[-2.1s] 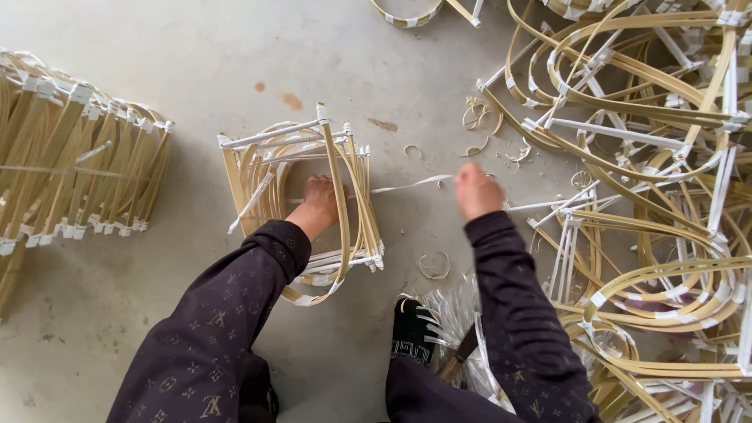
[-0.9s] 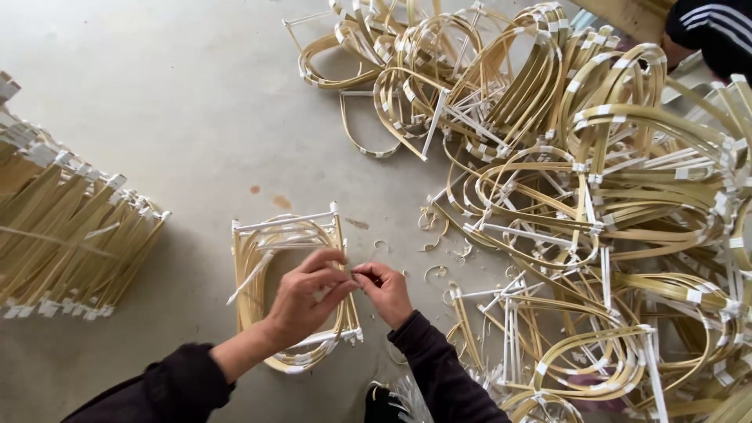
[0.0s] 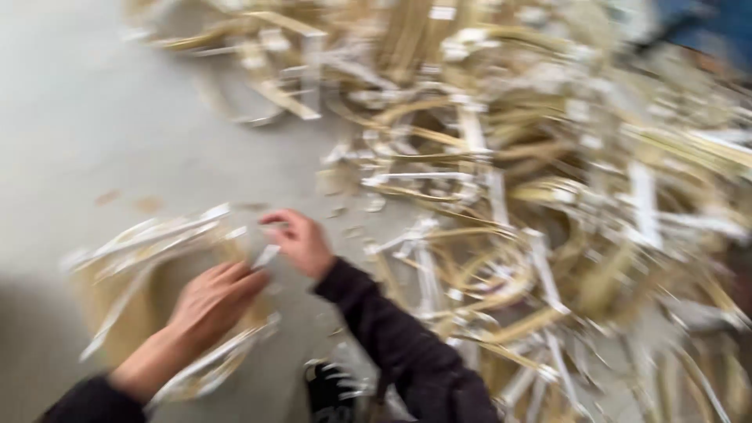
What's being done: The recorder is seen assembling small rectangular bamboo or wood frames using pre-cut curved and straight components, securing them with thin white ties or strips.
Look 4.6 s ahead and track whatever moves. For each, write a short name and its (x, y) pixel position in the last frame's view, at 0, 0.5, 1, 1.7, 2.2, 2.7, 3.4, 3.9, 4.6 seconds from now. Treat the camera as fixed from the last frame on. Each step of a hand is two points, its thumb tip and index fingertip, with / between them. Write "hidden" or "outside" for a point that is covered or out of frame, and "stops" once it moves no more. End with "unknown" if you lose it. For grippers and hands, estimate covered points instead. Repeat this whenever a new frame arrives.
white plastic tie strip: (266, 256) (255, 260) (246, 263) (262, 265) (244, 259) (253, 279) (267, 257) (273, 249) (275, 251)
right hand: (270, 232)/(264, 222) (281, 297)/(263, 273) (259, 278)/(262, 276) (267, 255)/(267, 264) (246, 246)/(245, 242) (278, 241)/(279, 252) (280, 248)/(270, 254) (263, 277)/(255, 270) (267, 267)/(264, 264)

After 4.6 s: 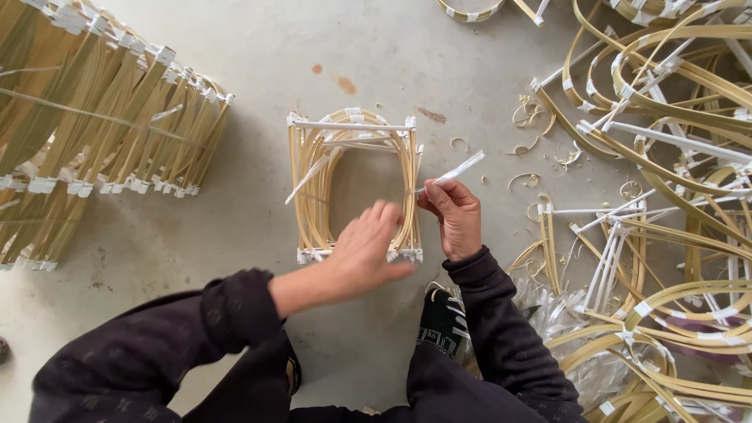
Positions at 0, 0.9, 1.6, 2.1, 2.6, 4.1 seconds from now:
bundle of arched bamboo frames: (355, 188) (344, 201) (370, 219) (359, 221) (363, 222) (334, 217)
white plastic tie strip: (447, 176) (409, 163) (461, 220) (446, 229) (437, 197) hidden
left hand: (409, 266)/(398, 223) (335, 262)/(335, 215) (432, 236)/(432, 225) (426, 227)/(426, 226) (428, 228)/(419, 229) (287, 213)/(294, 188)
right hand: (433, 190)/(431, 185) (393, 184)/(390, 181) (453, 228)/(450, 221) (441, 228)/(438, 221) (445, 229)/(436, 227) (445, 254)/(442, 244)

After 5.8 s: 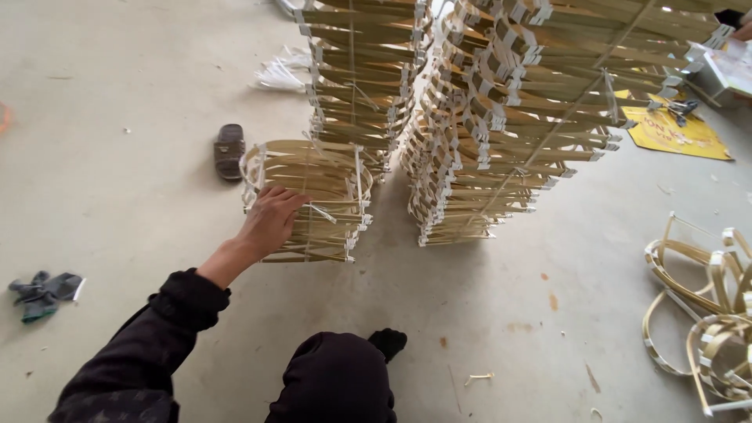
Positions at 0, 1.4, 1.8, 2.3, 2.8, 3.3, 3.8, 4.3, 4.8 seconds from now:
bundle of arched bamboo frames: (305, 200) (344, 211) stops
long white plastic tie strips: hidden hidden hidden outside outside (542, 320) (511, 304) outside outside
left hand: (294, 211)/(311, 196) (407, 267)/(428, 259) (453, 372)/(485, 369) outside/(600, 415) outside (525, 322)/(523, 338) (505, 296)/(499, 312) outside (510, 377)/(496, 371)

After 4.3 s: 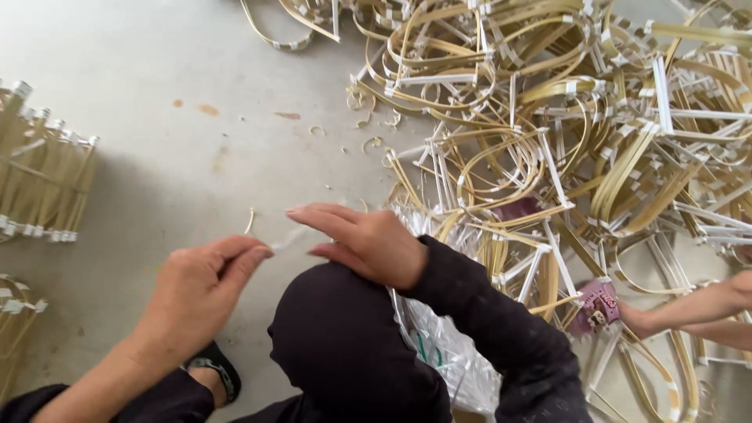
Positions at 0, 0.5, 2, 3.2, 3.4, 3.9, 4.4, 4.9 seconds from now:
long white plastic tie strips: (282, 244) (260, 218) (200, 163) (194, 147) (212, 140) (121, 96) (140, 116) (216, 137)
arched bamboo frame with white crossbar: hidden hidden (275, 110) (281, 163) (247, 182) (174, 113) (191, 134) (255, 154)
arched bamboo frame with white crossbar: hidden hidden hidden (242, 29) (231, 42) (217, 56) stops
left hand: (258, 251)/(262, 248) (207, 238)/(207, 244) (212, 178)/(220, 187) (196, 157)/(214, 167) (204, 159)/(216, 171) (129, 135)/(148, 150) (152, 140)/(162, 158) (210, 153)/(215, 168)
right hand: (320, 254)/(304, 217) (361, 204)/(365, 201) (307, 86)/(311, 98) (319, 137)/(314, 145) (294, 165)/(296, 181) (267, 249)/(260, 251) (305, 176)/(304, 182) (265, 157)/(258, 161)

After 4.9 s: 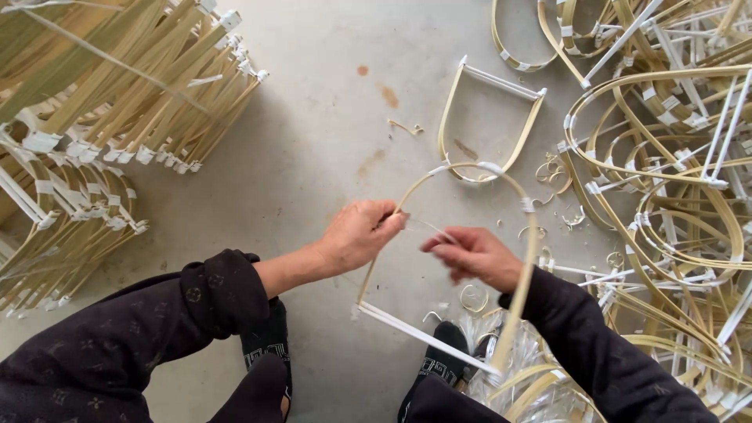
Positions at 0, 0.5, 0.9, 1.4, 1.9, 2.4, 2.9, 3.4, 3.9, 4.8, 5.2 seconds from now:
long white plastic tie strips: (425, 226) (420, 231) (410, 219) stops
arched bamboo frame with white crossbar: (449, 268) (399, 242) (397, 226) (397, 226) (397, 226) (397, 226) (397, 226) hidden hidden hidden hidden
arched bamboo frame with white crossbar: (491, 121) (491, 121) (495, 119) (393, 228) (402, 228) (402, 228) (402, 228) hidden hidden hidden hidden
arched bamboo frame with white crossbar: (656, 127) (656, 127) (656, 127) (656, 127) (590, 124) (529, 148) (426, 212) (394, 221) hidden hidden hidden
arched bamboo frame with white crossbar: hidden hidden hidden hidden (505, 91) (380, 99) (297, 121) (389, 197) (403, 231) stops
arched bamboo frame with white crossbar: hidden hidden hidden hidden hidden hidden hidden hidden hidden outside (680, 183)
left hand: (399, 215)/(390, 226) (372, 214)/(363, 206) (363, 190)/(351, 176) (355, 211)/(348, 189) (441, 189)/(424, 128) (314, 99)/(312, 71) (235, 143)/(232, 106) (320, 208)/(325, 177) (348, 224)/(362, 207) (358, 223)/(355, 199) (356, 223)/(354, 198)
right hand: (448, 253)/(433, 239) (510, 222)/(510, 209) (483, 198)/(483, 193) (607, 185)/(606, 179) (603, 185)/(600, 175) (593, 171)/(586, 169) (475, 218)/(468, 220) (474, 202)/(460, 183) (463, 254)/(456, 235) (620, 235)/(626, 231) (715, 190)/(718, 188)

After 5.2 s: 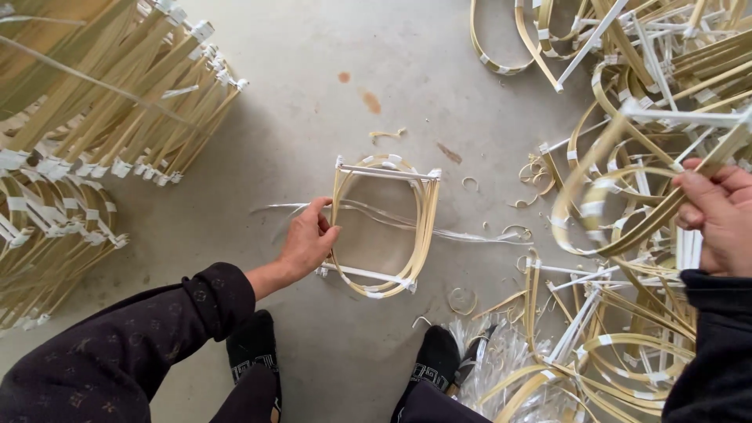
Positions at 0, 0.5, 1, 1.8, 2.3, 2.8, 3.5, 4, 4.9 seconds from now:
arched bamboo frame with white crossbar: (646, 176) (386, 226) (386, 232) (386, 232) hidden hidden hidden hidden hidden
arched bamboo frame with white crossbar: hidden (609, 224) (610, 174) (480, 167) (384, 244) (384, 244) hidden hidden hidden
arched bamboo frame with white crossbar: hidden hidden (593, 173) (255, 100) (407, 172) (396, 222) (390, 235) (380, 226) (380, 226)
arched bamboo frame with white crossbar: hidden hidden (492, 48) (492, 48) (492, 48) (492, 48) (492, 48) (492, 48) (437, 195)
left hand: (336, 228)/(333, 202) (327, 204)/(332, 203) (352, 212)/(343, 182) (305, 163)/(321, 158) (313, 267)/(335, 252) (332, 267)/(353, 250) (332, 232)/(333, 184) (338, 215)/(308, 183) (347, 182)/(336, 114)
right hand: (681, 181)/(684, 179) (449, 258)/(433, 242) (598, 213)/(602, 198) (490, 240)/(486, 227) (469, 248)/(454, 229) (452, 244)/(448, 229) (425, 262)/(429, 252) (469, 140)/(490, 100) (482, 138)/(482, 128)

